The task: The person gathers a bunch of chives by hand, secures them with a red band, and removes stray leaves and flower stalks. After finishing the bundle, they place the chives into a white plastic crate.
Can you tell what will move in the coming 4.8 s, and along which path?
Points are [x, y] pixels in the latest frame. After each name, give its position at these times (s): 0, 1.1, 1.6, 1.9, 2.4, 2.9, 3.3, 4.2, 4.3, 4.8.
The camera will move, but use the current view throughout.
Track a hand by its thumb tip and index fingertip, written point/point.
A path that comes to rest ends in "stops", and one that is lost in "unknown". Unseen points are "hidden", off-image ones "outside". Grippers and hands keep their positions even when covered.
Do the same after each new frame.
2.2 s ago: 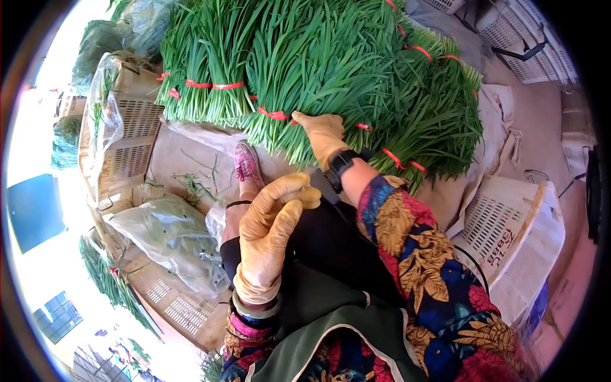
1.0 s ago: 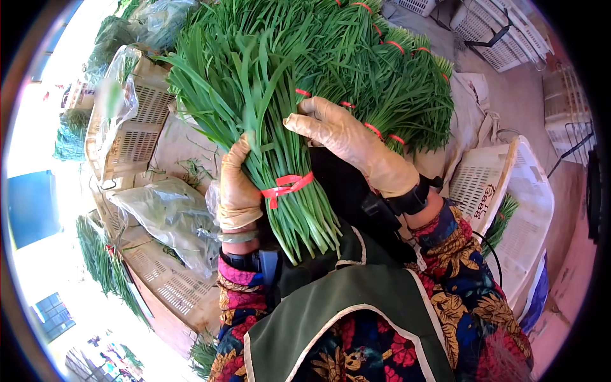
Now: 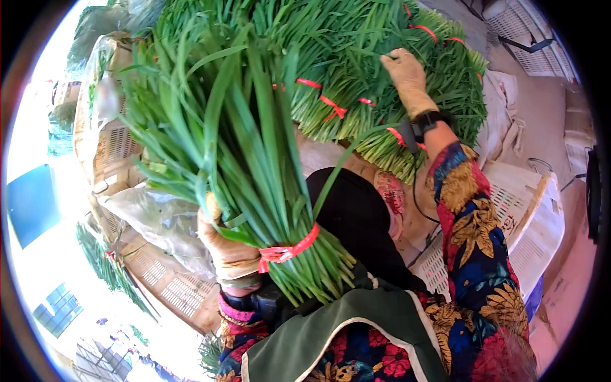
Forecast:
chive bundle with red band: [248, 172] [243, 202] [255, 210] [263, 214] [272, 223] [258, 216] [199, 249] [146, 278] [146, 277] [127, 265]
thin chive stalk: hidden [241, 119] [319, 179] [321, 148] [388, 308] [450, 247] [434, 250] [61, 137] hidden hidden
left hand: [201, 199]/[220, 172] [203, 219]/[223, 184] [210, 209]/[229, 183] [202, 227]/[236, 180] [280, 265]/[280, 228] [273, 276]/[266, 223] [233, 306]/[227, 258] [156, 303]/[155, 282] [155, 303]/[156, 281] [135, 277]/[132, 262]
right hand: [382, 57]/[394, 54] [312, 65]/[254, 70] [494, 185]/[454, 165] [348, 133]/[298, 122] [391, 314]/[363, 298] [494, 236]/[461, 207] [432, 212]/[401, 151] [47, 151]/[50, 130] [48, 165]/[47, 152] [123, 270]/[125, 238]

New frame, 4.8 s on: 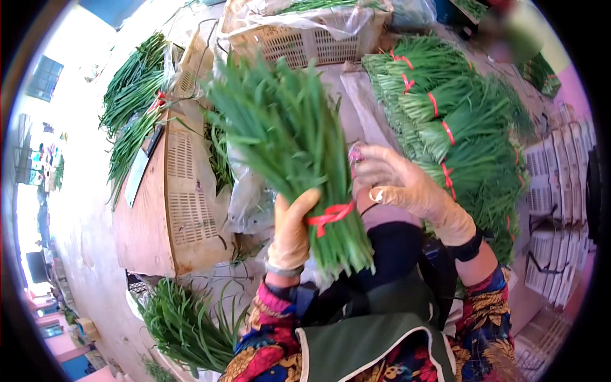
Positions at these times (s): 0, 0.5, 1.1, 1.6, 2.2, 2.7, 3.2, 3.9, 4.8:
chive bundle with red band: [305, 167] [393, 198] [418, 201] [486, 241] [487, 274] [480, 272] [483, 270] [488, 274] [482, 271]
left hand: [312, 192]/[310, 170] [363, 223]/[367, 200] [398, 220]/[403, 203] [460, 256]/[447, 200] [492, 287]/[501, 232] [466, 274]/[470, 243] [465, 297]/[467, 282] [472, 305]/[475, 279] [474, 298]/[470, 273]
right hand: [374, 190]/[363, 156] [425, 203]/[432, 182] [443, 259]/[462, 209] [475, 267]/[469, 250] [468, 303]/[471, 276] [470, 304]/[470, 280] [466, 299]/[461, 291] [488, 304]/[499, 298] [524, 321]/[525, 314]

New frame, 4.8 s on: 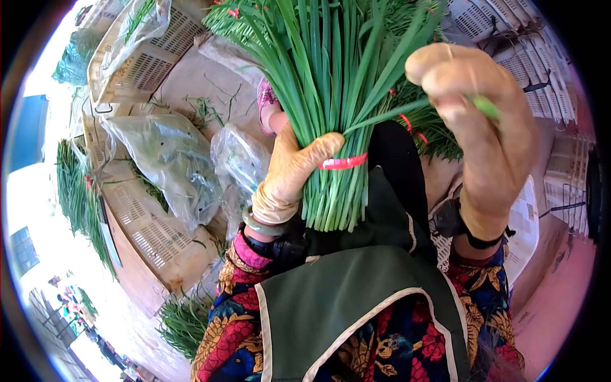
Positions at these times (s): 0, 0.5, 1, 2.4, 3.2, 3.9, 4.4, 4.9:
chive bundle with red band: [334, 95] [327, 111] [326, 100] [434, 81] [416, 78] [448, 96] [430, 88] [373, 63]
chive flower stalk with bud: [415, 106] [392, 90] [392, 224] hidden hidden hidden hidden hidden
left hand: [337, 136]/[337, 112] [334, 130]/[334, 117] [342, 137]/[331, 112] [393, 143]/[400, 98] [380, 121]/[387, 93] [402, 110]/[385, 73] [404, 122]/[388, 71] [396, 128]/[364, 90]
right hand: [452, 101]/[433, 84] [363, 108]/[348, 104] [349, 204]/[332, 194] [464, 136]/[500, 62] [466, 103]/[483, 59] [498, 117]/[512, 100] [493, 107]/[500, 93] [369, 108]/[407, 21]

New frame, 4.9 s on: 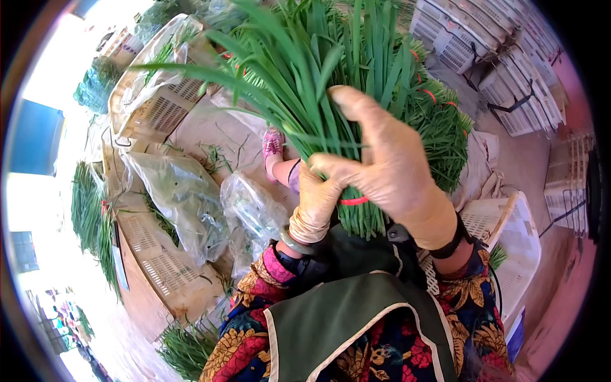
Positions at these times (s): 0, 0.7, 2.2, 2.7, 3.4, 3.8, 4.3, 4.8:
chive bundle with red band: [339, 119] [328, 138] [314, 133] [156, 222] [175, 148] [350, 91] [503, 164] [490, 187]
chive flower stalk with small bud: hidden [369, 95] [382, 151] hidden hidden hidden hidden hidden
left hand: [357, 168]/[336, 141] [320, 160]/[330, 136] [295, 161]/[304, 140] [145, 234]/[155, 213] [165, 164]/[175, 148] [331, 113]/[330, 84] [495, 165]/[492, 140] [475, 184]/[478, 166]
right hand: [324, 156]/[342, 91] [346, 114]/[365, 84] [424, 132]/[402, 128] [114, 58]/[120, 64] [214, 129]/[219, 119] [383, 125]/[379, 102] [497, 201]/[514, 172] [492, 215]/[497, 196]

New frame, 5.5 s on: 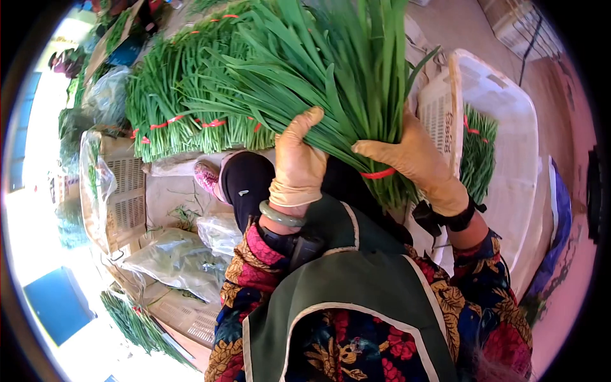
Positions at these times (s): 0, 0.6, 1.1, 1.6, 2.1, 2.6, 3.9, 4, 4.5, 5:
chive bundle with red band: [353, 105] [518, 163] [489, 185] [490, 191] [495, 192] [480, 192] [477, 185] [477, 185] hidden hidden
left hand: [312, 114]/[312, 97] [343, 96]/[344, 94] [332, 89]/[333, 86] [349, 84]/[342, 83] [355, 83]/[352, 82] [361, 82]/[354, 82] [357, 86]/[357, 85] [340, 87]/[342, 84] [238, 147]/[247, 141] [220, 156]/[229, 147]
right hand: [359, 149]/[368, 101] [534, 135]/[532, 126] [480, 202]/[493, 193] [484, 208]/[485, 202] [490, 213]/[494, 207] [475, 215]/[485, 207] [472, 214]/[476, 205] [489, 193]/[490, 190] [315, 123]/[304, 119] [313, 107]/[298, 100]

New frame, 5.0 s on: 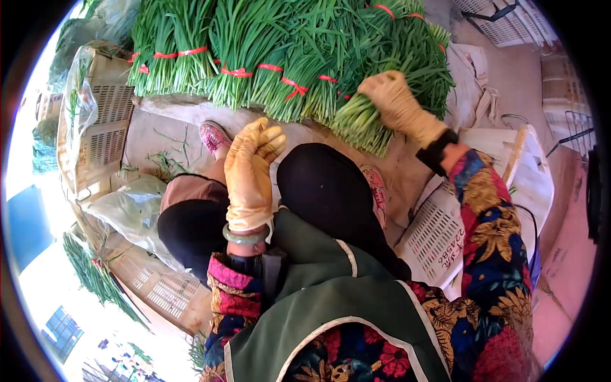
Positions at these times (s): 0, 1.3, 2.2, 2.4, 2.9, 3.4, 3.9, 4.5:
chive bundle with red band: [396, 84] [294, 128] [317, 147] [309, 147] [242, 123] [261, 182] [264, 169] [270, 171]
left hand: [251, 133]/[264, 122] [209, 129]/[216, 112] [216, 137]/[235, 107] [211, 138]/[229, 104] [202, 172]/[205, 125] [215, 190]/[215, 141] [223, 190]/[219, 141] [227, 188]/[221, 138]
right hand: [378, 106]/[366, 91] [375, 80]/[335, 38] [420, 150]/[376, 82] [436, 192]/[405, 84] [356, 332]/[315, 347] [391, 326]/[380, 334] [495, 217]/[480, 190] [459, 197]/[454, 166]

